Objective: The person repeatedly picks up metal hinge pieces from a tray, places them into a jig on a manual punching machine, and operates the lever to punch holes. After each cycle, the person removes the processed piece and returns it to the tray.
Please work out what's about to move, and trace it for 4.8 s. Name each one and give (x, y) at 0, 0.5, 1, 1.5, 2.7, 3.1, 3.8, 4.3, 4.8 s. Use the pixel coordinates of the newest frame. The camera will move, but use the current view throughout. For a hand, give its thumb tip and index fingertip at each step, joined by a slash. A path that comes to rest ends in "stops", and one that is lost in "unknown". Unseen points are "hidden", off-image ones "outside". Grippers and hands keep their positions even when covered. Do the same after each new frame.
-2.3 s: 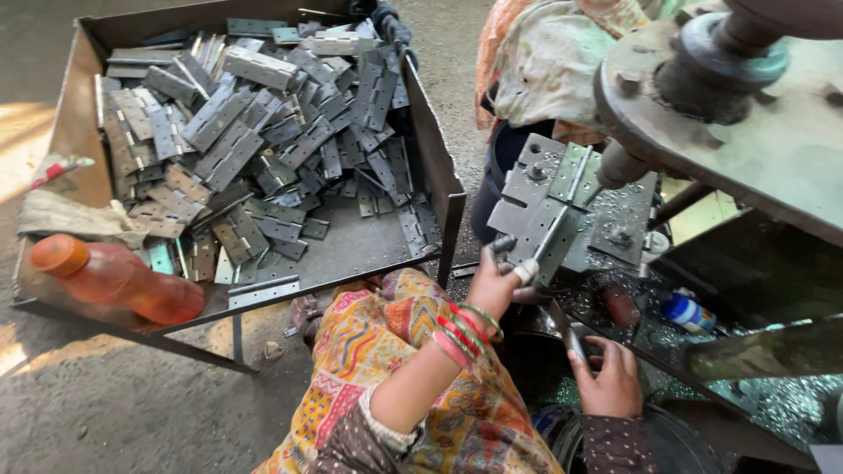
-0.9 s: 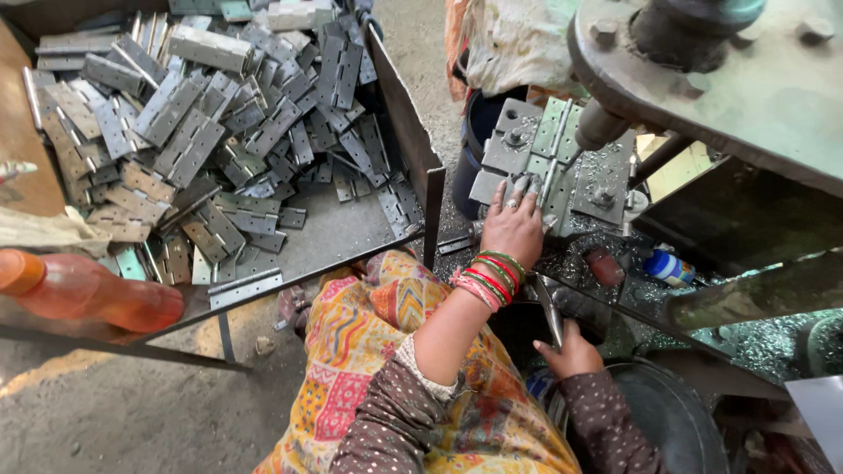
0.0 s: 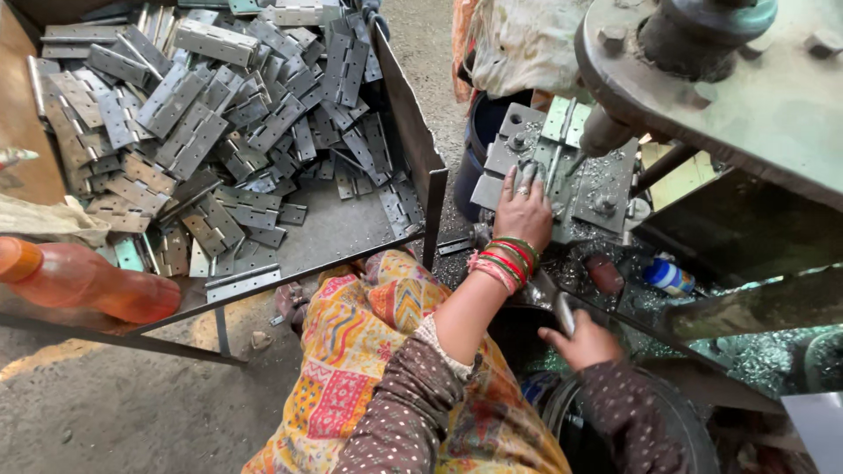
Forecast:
metal machine lever: (561, 311) (561, 312) (559, 319) (550, 335) (561, 306) (556, 310) (553, 313) (555, 316) (547, 331)
steel butt hinge: (552, 176) (555, 163) (562, 161) (559, 156) hidden hidden hidden hidden hidden
steel butt hinge: hidden hidden hidden hidden (537, 204) (551, 208) (552, 197) (552, 191) (550, 190)
left hand: (544, 209)/(538, 195) (543, 207)/(542, 191) (544, 203)/(545, 199) (541, 192)/(540, 191) (534, 224)/(515, 194) (544, 234)/(535, 213) (540, 221)/(535, 204) (540, 227)/(533, 212) (541, 218)/(536, 203)
right hand: (542, 337)/(573, 331) (544, 342)/(575, 336) (540, 347)/(572, 342) (535, 347)/(563, 339) (573, 321)/(598, 307) (569, 323)/(593, 308) (538, 347)/(568, 338) (538, 345)/(569, 337) (534, 351)/(563, 342)

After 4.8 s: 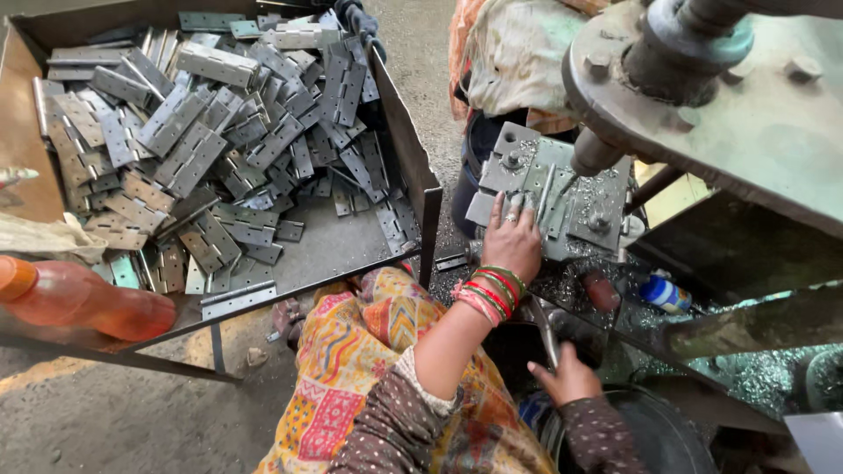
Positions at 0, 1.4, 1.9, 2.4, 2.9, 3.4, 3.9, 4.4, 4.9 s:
metal machine lever: (547, 337) hidden hidden (575, 321) (565, 319) (559, 326) (559, 331) (542, 338) (549, 333)
steel butt hinge: (545, 196) (558, 162) (558, 162) (558, 162) (558, 162) (558, 162) (558, 158) (560, 145) (560, 131)
steel butt hinge: hidden hidden (258, 223) (243, 234) (429, 186) (520, 226) (545, 222) (547, 205) (548, 183)
left hand: (537, 224)/(532, 210) (376, 241)/(370, 220) (280, 212)/(250, 200) (275, 243)/(269, 231) (394, 182)/(389, 175) (500, 239)/(489, 221) (545, 258)/(536, 236) (531, 244)/(527, 227) (543, 219)/(536, 205)

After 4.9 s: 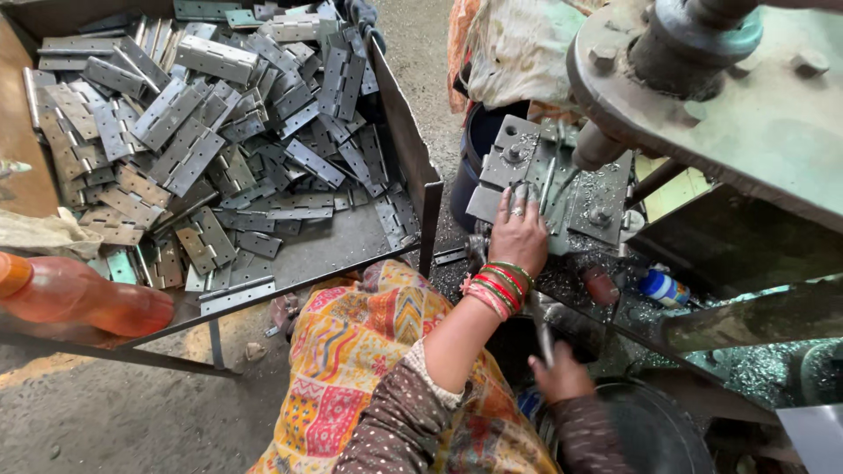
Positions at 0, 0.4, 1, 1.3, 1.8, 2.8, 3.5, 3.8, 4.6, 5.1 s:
steel butt hinge: (547, 186) (550, 175) (554, 164) (551, 150) (560, 157) (561, 156) hidden hidden hidden hidden
steel butt hinge: hidden hidden hidden hidden hidden hidden (544, 244) (515, 207) (546, 215) (548, 206)
left hand: (540, 222)/(533, 207) (536, 218)/(534, 203) (536, 203)/(534, 197) (537, 192)/(535, 188) (502, 224)/(508, 217) (558, 199)/(543, 194) (570, 250)/(561, 245) (548, 238)/(547, 199) (561, 241)/(534, 218) (539, 240)/(528, 220)
right hand: (532, 356)/(557, 352) (539, 352)/(569, 347) (535, 352)/(565, 351) (524, 362)/(552, 348) (522, 365)/(546, 362) (545, 345)/(569, 339) (544, 343)/(567, 343) (543, 339)/(567, 333) (540, 344)/(567, 334) (523, 363)/(549, 351)

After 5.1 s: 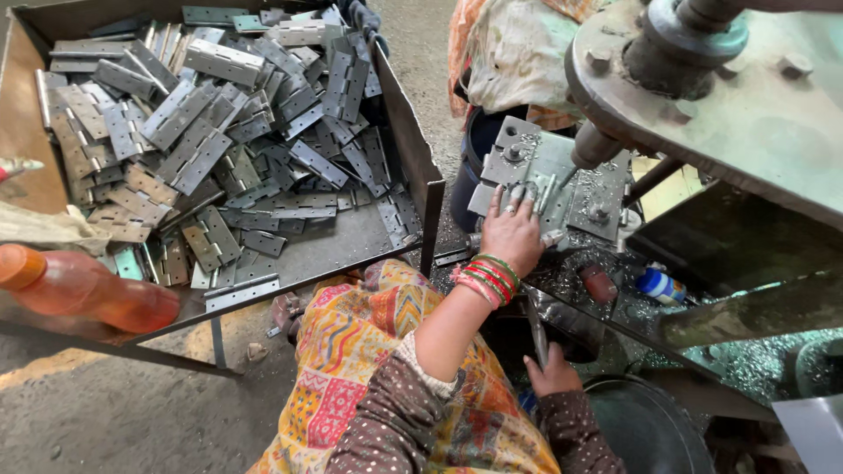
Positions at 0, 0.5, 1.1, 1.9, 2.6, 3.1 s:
steel butt hinge: (547, 203) (544, 192) (555, 171) (556, 162) hidden hidden
left hand: (538, 236)/(528, 217) (540, 224)/(530, 211) (540, 212)/(536, 200) (539, 200)/(536, 191) (272, 236)/(247, 220) (229, 249)/(217, 241)

